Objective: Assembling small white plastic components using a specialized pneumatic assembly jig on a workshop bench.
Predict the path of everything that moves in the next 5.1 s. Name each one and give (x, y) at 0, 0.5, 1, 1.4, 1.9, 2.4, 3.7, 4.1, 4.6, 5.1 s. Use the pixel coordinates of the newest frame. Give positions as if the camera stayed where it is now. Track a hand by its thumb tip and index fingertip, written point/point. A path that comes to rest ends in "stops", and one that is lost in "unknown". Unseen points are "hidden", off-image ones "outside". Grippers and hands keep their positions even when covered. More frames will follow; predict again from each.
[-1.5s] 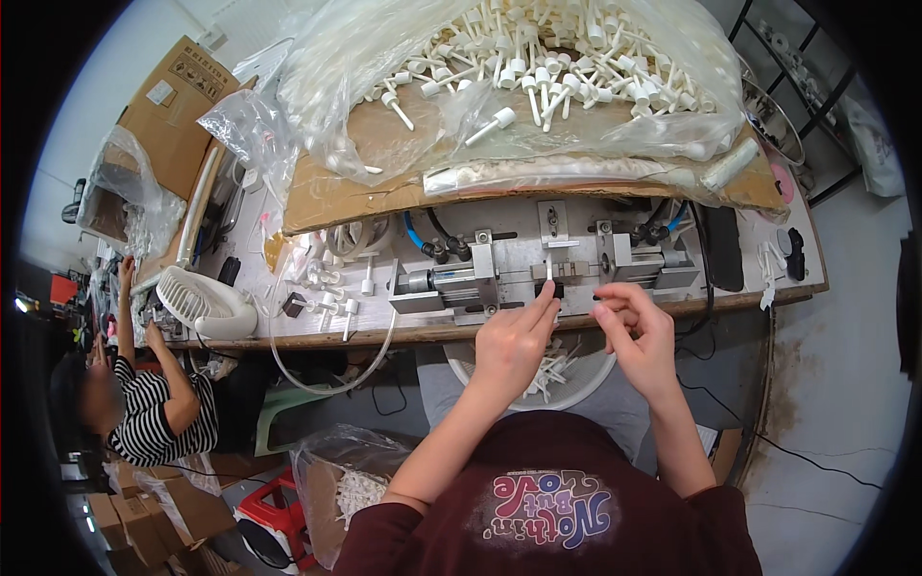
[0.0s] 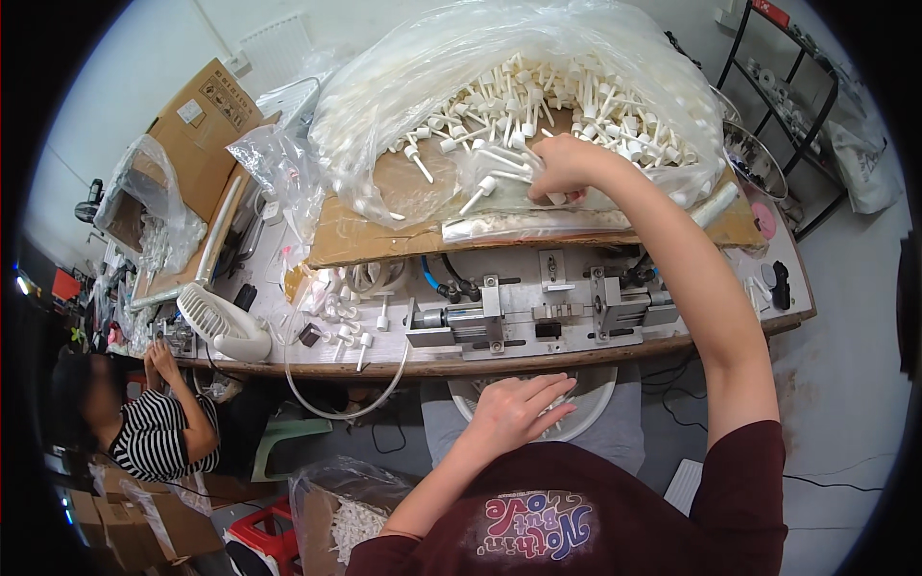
bunch of white plastic applicator caps: (542, 161) (578, 153) (601, 306) (625, 340) (616, 343) (612, 336) (536, 323) (549, 307) (550, 307) hidden
white plastic applicator cap: hidden hidden (569, 288) (548, 313) (548, 308) hidden hidden hidden hidden hidden
white plastic applicator cap: hidden hidden hidden hidden (613, 323) (552, 336) hidden hidden hidden hidden
bunch of white plastic applicator caps: hidden (514, 180) (514, 180) (514, 180) (514, 180) (514, 180) (513, 182) (521, 189) (586, 244) (550, 349)
left hand: (569, 409)/(568, 383) (568, 383)/(568, 353) (581, 333)/(579, 300) (549, 366)/(552, 343) (553, 360)/(554, 338) (551, 372)/(560, 347) (537, 361)/(541, 338) (547, 359)/(551, 339) (560, 356)/(558, 331) (538, 339)/(564, 341)
right hand: (542, 193)/(549, 185) (577, 171)/(597, 172) (591, 309)/(587, 318) (618, 314)/(607, 346) (612, 326)/(589, 337) (593, 335)/(574, 342) (522, 209)/(532, 185) (528, 204)/(532, 189) (566, 260)/(576, 243) (568, 363)/(564, 330)

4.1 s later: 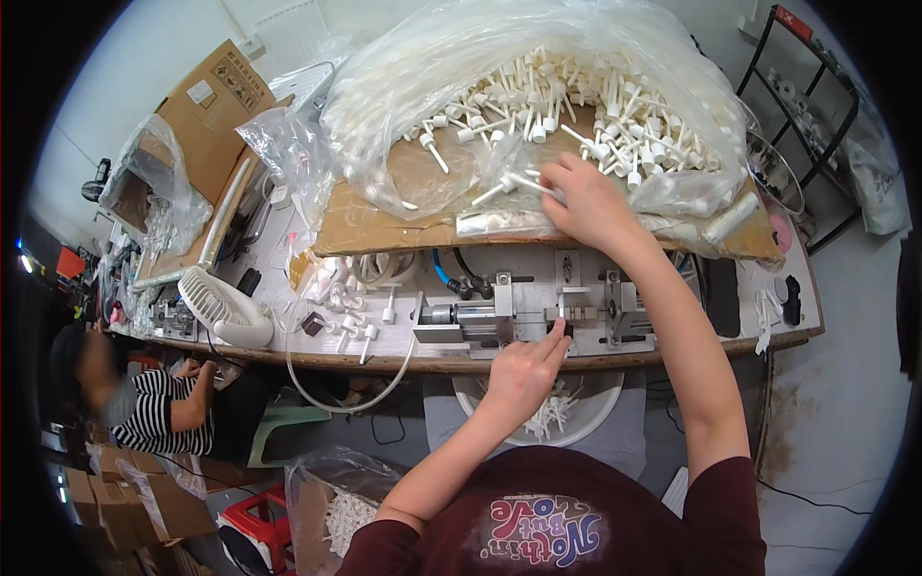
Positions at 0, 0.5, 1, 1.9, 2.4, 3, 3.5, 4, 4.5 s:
bunch of white plastic applicator caps: (539, 184) (604, 245) (560, 351) (498, 358) (495, 355) (532, 335) (549, 356) (558, 336) (561, 306)
white plastic applicator cap: hidden hidden (586, 325) (560, 310) (542, 374) hidden hidden hidden hidden
white plastic applicator cap: hidden hidden hidden (506, 359) (566, 343) (562, 308) hidden hidden hidden
bunch of white plastic applicator caps: hidden hidden hidden hidden hidden hidden hidden (563, 151) (602, 162)
left hand: (556, 361)/(562, 341) (570, 359)/(569, 334) (549, 341)/(575, 344) (502, 343)/(528, 349) (519, 349)/(532, 329) (531, 376)/(527, 328) (542, 396)/(548, 371) (555, 373)/(562, 350) (557, 358)/(562, 339)
right hand: (546, 200)/(550, 185) (583, 262)/(595, 244) (579, 369)/(577, 334) (568, 363)/(563, 347) (571, 380)/(571, 358) (563, 360)/(566, 347) (691, 169)/(656, 128) (571, 185)/(560, 145) (593, 158)/(597, 147)

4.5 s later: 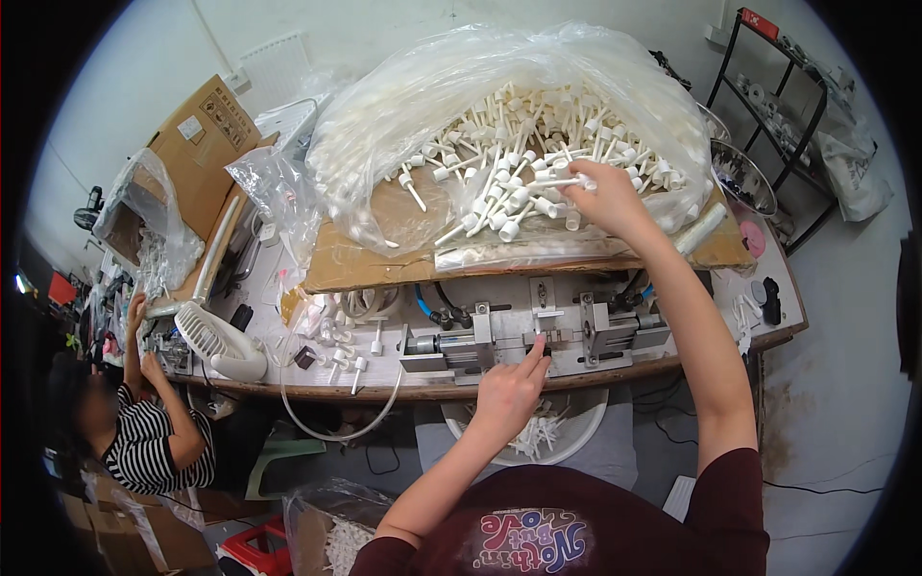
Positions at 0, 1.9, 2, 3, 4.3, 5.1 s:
bunch of white plastic applicator caps: (571, 190) (600, 383) (597, 384) (593, 366) (561, 396) (540, 332)
left hand: (539, 379)/(542, 361) (540, 383)/(541, 361) (541, 383)/(542, 361) (539, 383)/(543, 360) (555, 400)/(558, 377) (543, 380)/(546, 361)
right hand: (562, 188)/(566, 176) (600, 375)/(597, 354) (600, 376)/(596, 356) (572, 384)/(578, 396) (561, 401)/(551, 353) (548, 206)/(536, 189)

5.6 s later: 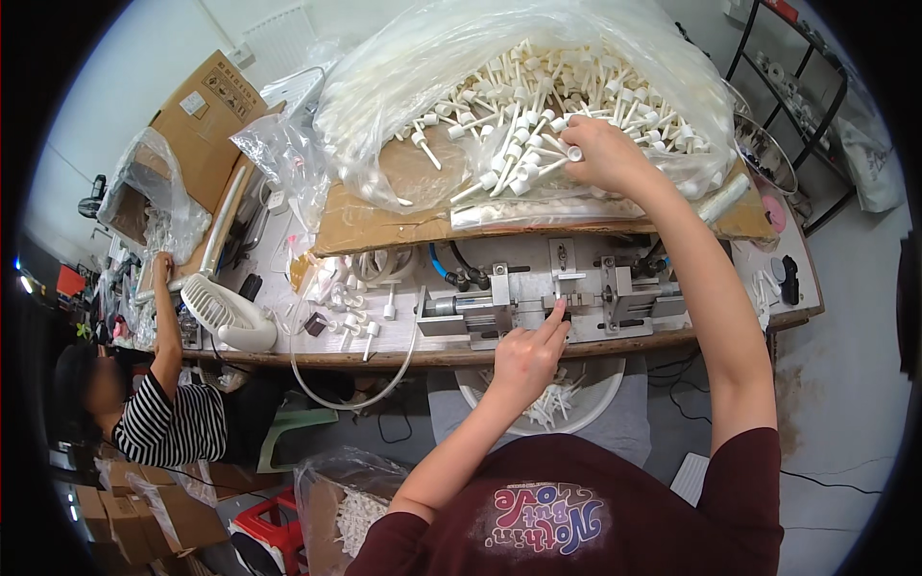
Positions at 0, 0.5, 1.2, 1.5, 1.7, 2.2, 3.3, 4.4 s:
bunch of white plastic applicator caps: (568, 153) (600, 187) (609, 340) (609, 349) (614, 347) (601, 343) (626, 320) (558, 296)
left hand: (560, 344)/(562, 328) (565, 339)/(555, 301) (554, 352)/(558, 331) (560, 347)/(562, 329) (565, 352)/(566, 331) (563, 357)/(562, 335) (553, 354)/(559, 335) (538, 186)/(537, 176)
right hand: (569, 164)/(571, 147) (594, 158)/(587, 170) (608, 318)/(610, 320) (609, 340)/(606, 329) (610, 335)/(605, 327) (604, 335)/(599, 320) (643, 320)/(623, 298) (570, 347)/(570, 339)

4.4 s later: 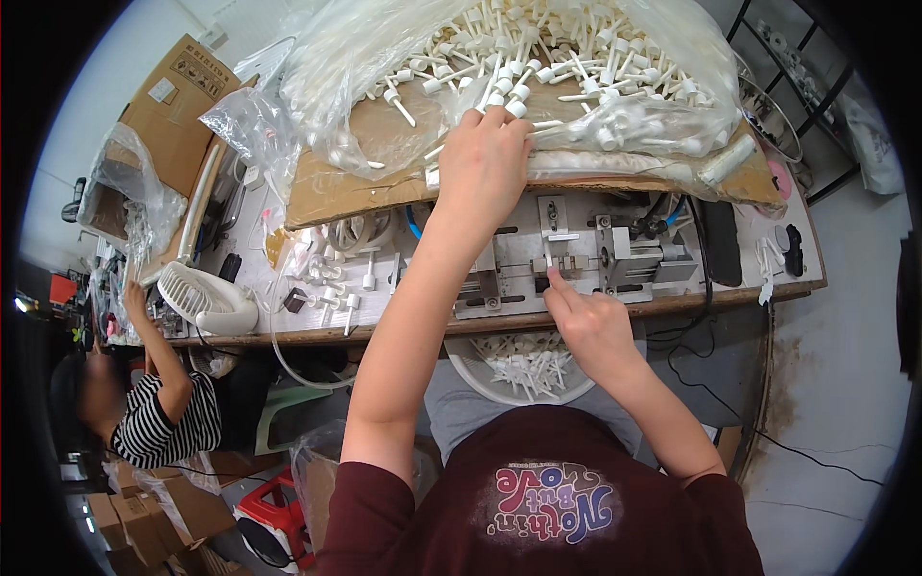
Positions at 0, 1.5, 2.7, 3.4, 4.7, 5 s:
bunch of white plastic applicator caps: hidden (544, 104) (622, 284) (615, 285) (594, 349) (607, 342)
white plastic applicator cap: hidden hidden hidden hidden (584, 331) (558, 289)
left hand: (523, 139)/(522, 129) (553, 322)/(556, 300) (552, 325)/(554, 300) (580, 349)/(591, 317) (578, 346)/(578, 311) (563, 334)/(562, 303)
right hand: (563, 315)/(563, 306) (558, 117)/(551, 98) (608, 263)/(597, 269) (592, 273)/(592, 273) (589, 331)/(591, 302) (591, 309)/(597, 286)

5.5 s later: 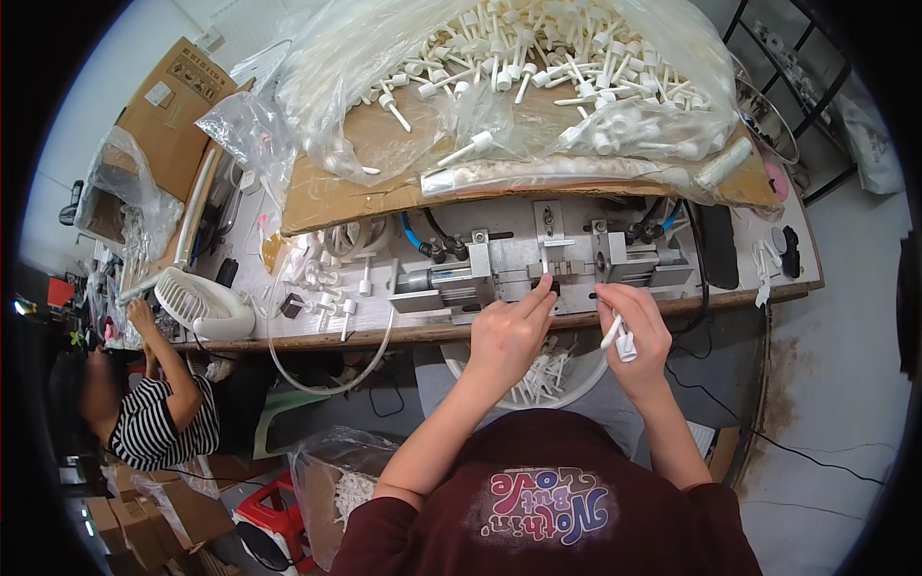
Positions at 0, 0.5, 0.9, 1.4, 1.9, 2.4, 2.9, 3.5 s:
bunch of white plastic applicator caps: (619, 338) (596, 333) (594, 334) (629, 315) (633, 311) (583, 343) (628, 315) (595, 313)
white plastic applicator cap: hidden (588, 316) (574, 321) (542, 271) (545, 265) (543, 293) hidden hidden
white plastic applicator cap: hidden hidden hidden hidden hidden (586, 348) (544, 267) (542, 293)
left hand: (548, 321)/(551, 298) (575, 360)/(576, 322) (566, 355)/(565, 330) (548, 325)/(555, 300) (548, 322)/(551, 301) (581, 361)/(579, 326) (548, 321)/(551, 298) (576, 356)/(584, 329)
right hand: (598, 308)/(598, 287) (578, 317)/(563, 328) (578, 307)/(557, 330) (594, 320)/(592, 317) (604, 318)/(596, 306) (582, 325)/(582, 290) (629, 305)/(607, 310) (598, 314)/(579, 306)

